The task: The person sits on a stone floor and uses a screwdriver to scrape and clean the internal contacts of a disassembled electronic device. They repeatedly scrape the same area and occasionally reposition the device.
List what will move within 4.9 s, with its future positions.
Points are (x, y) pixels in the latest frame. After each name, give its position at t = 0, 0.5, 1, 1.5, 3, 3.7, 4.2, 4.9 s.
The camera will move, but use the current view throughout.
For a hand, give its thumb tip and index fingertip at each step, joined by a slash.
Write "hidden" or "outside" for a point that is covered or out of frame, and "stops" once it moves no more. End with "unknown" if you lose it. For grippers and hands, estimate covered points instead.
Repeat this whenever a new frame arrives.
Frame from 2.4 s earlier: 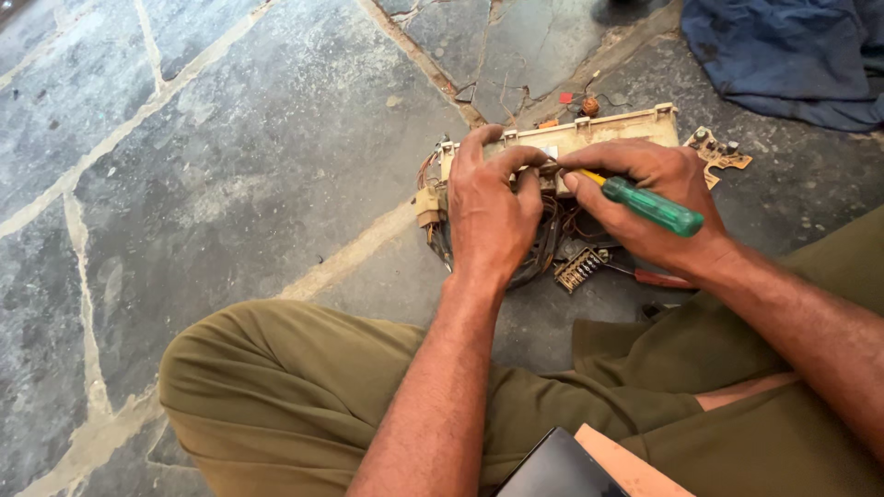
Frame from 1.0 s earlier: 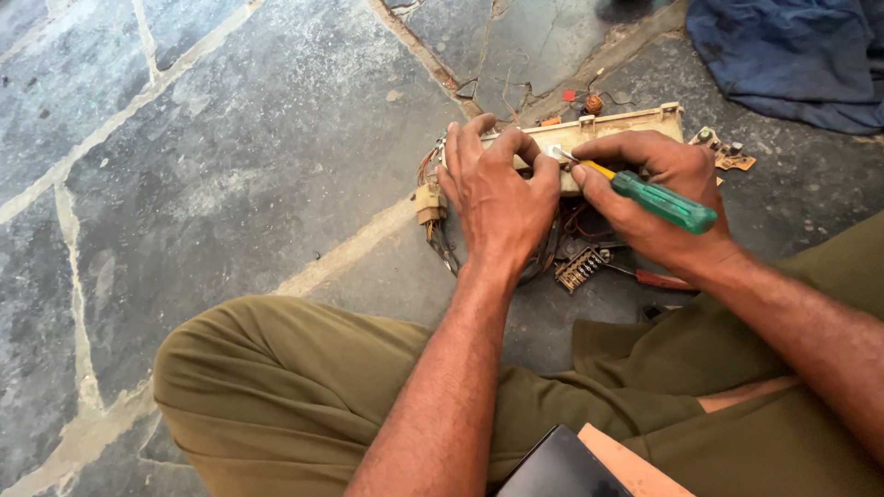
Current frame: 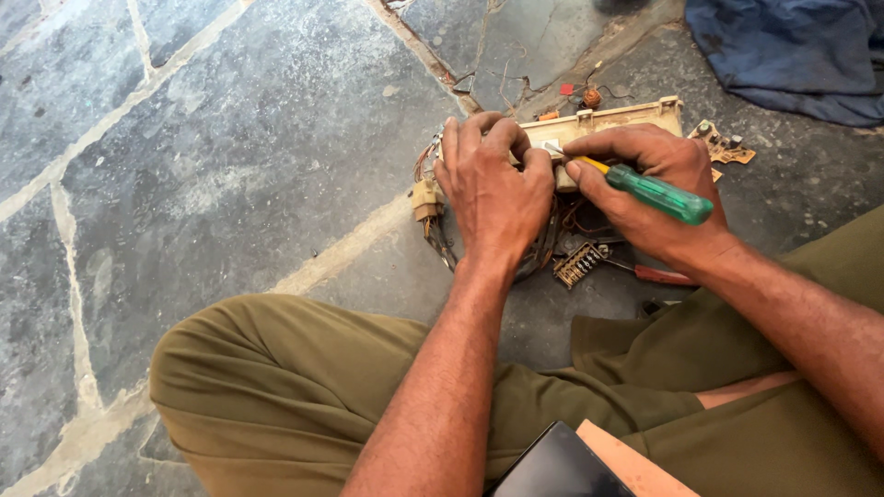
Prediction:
green-handled screwdriver: (631, 184) (632, 183) (625, 186) (628, 184) (626, 183) (662, 170) (656, 118) (639, 127)
left hand: (528, 152)/(523, 148) (525, 150)/(519, 148) (531, 150)/(526, 145) (513, 169)/(505, 150) (527, 173)/(547, 130) (545, 152)/(528, 155) (521, 135)/(512, 142) (536, 155)/(525, 164)
right hand: (577, 171)/(576, 144) (576, 174)/(573, 148) (571, 179)/(570, 153) (571, 176)/(571, 151) (571, 175)/(570, 149) (586, 158)/(610, 136) (639, 112)/(624, 99) (623, 132)/(632, 113)

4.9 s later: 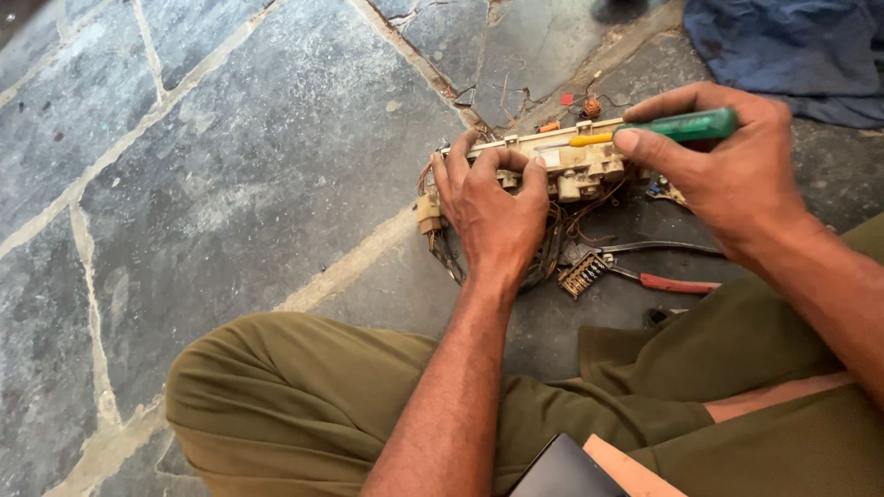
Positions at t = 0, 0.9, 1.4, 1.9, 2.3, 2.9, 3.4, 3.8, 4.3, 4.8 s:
green-handled screwdriver: (638, 134) (645, 137) (646, 142) (645, 138) (643, 139) (645, 139) (647, 140) (646, 149) stops
right hand: (623, 140)/(632, 120) (638, 136)/(646, 123) (637, 144)/(640, 131) (639, 131)/(644, 124) (638, 140)/(640, 128) (641, 143)/(641, 128) (641, 137)/(647, 133) (635, 148)/(641, 138) (634, 149)/(643, 141) (638, 150)/(648, 145)

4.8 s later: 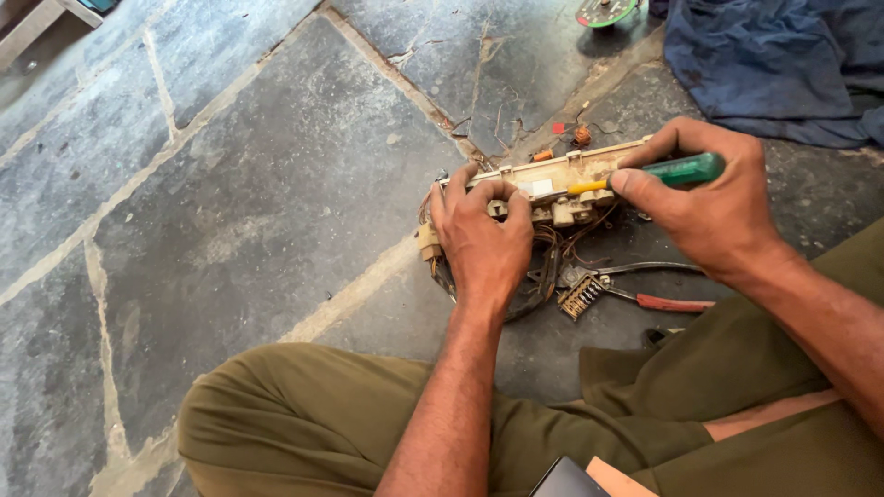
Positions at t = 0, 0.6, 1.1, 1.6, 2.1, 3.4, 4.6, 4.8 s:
green-handled screwdriver: (628, 178) (619, 188) (613, 195) (608, 204) (608, 199) (606, 184) stops
right hand: (618, 176)/(627, 171) (606, 186)/(618, 176) (596, 191)/(611, 178) (591, 212)/(611, 194) (592, 204)/(606, 178) (597, 195)/(599, 163) (610, 193)/(605, 162) (611, 193)/(605, 163)

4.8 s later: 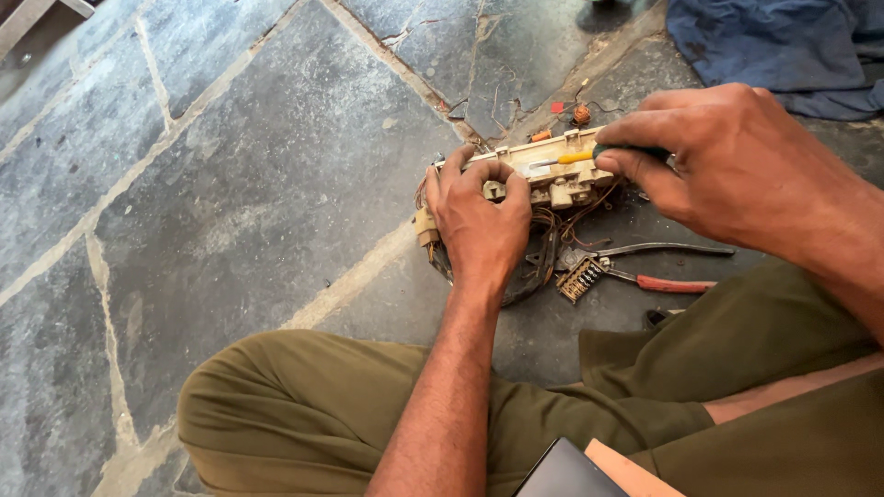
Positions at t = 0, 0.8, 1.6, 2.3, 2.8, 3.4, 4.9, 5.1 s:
green-handled screwdriver: (606, 155) (609, 160) (608, 162) (615, 158) (624, 153) (620, 152) (615, 123) (619, 124)
right hand: (614, 169)/(609, 137) (620, 173)/(612, 147) (613, 174)/(606, 143) (576, 169)/(575, 150) (585, 156)/(586, 144) (582, 166)/(577, 146) (577, 146)/(567, 134) (582, 142)/(576, 133)

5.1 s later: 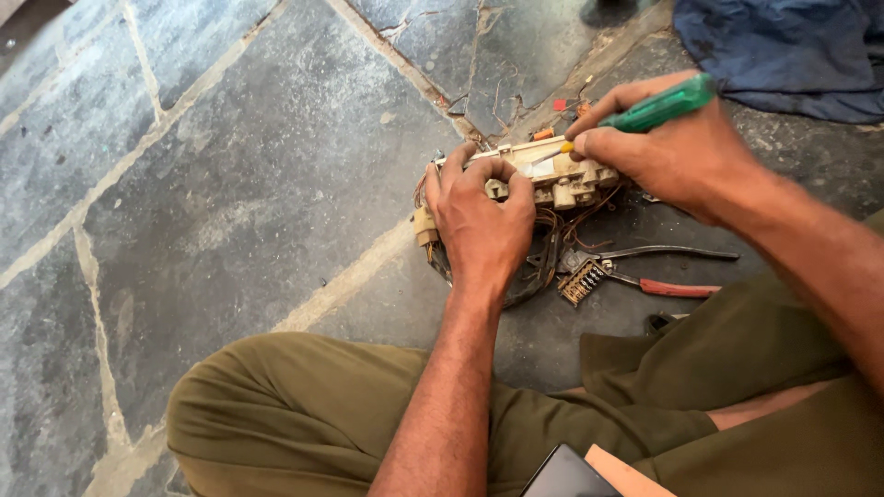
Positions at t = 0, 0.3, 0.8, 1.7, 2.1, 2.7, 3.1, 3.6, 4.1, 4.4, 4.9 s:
green-handled screwdriver: (623, 124) (623, 132) (628, 129) (625, 125) (617, 128) (623, 146) (625, 151) (624, 160) (619, 168) (622, 167) (615, 176)
right hand: (585, 143)/(579, 133) (580, 149)/(582, 140) (583, 140)/(578, 137) (579, 138)/(577, 134) (581, 152)/(569, 137) (573, 154)/(574, 147) (581, 161)/(581, 149) (573, 158)/(571, 155) (575, 172)/(577, 162) (574, 168)/(573, 159) (571, 179)/(570, 166)

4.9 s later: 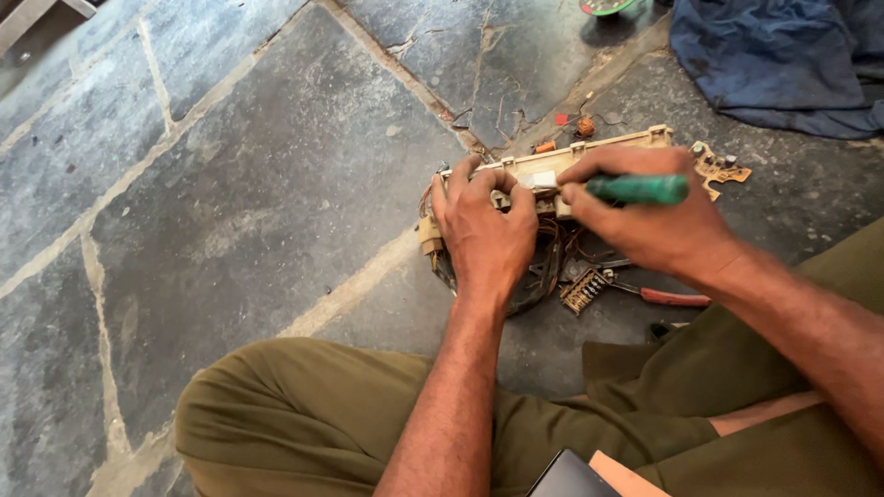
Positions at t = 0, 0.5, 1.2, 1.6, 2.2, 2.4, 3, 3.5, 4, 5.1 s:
green-handled screwdriver: (609, 189) (616, 168) (614, 161) (608, 167) (624, 152) (621, 154) (618, 148) (620, 149) (615, 152) (603, 134)
right hand: (568, 192)/(567, 180) (568, 175)/(567, 161) (571, 173)/(567, 158) (571, 183)/(563, 163) (579, 160)/(574, 151) (576, 164)/(571, 153) (568, 161)/(568, 151) (569, 160)/(569, 155) (567, 172)/(562, 161) (553, 160)/(560, 156)

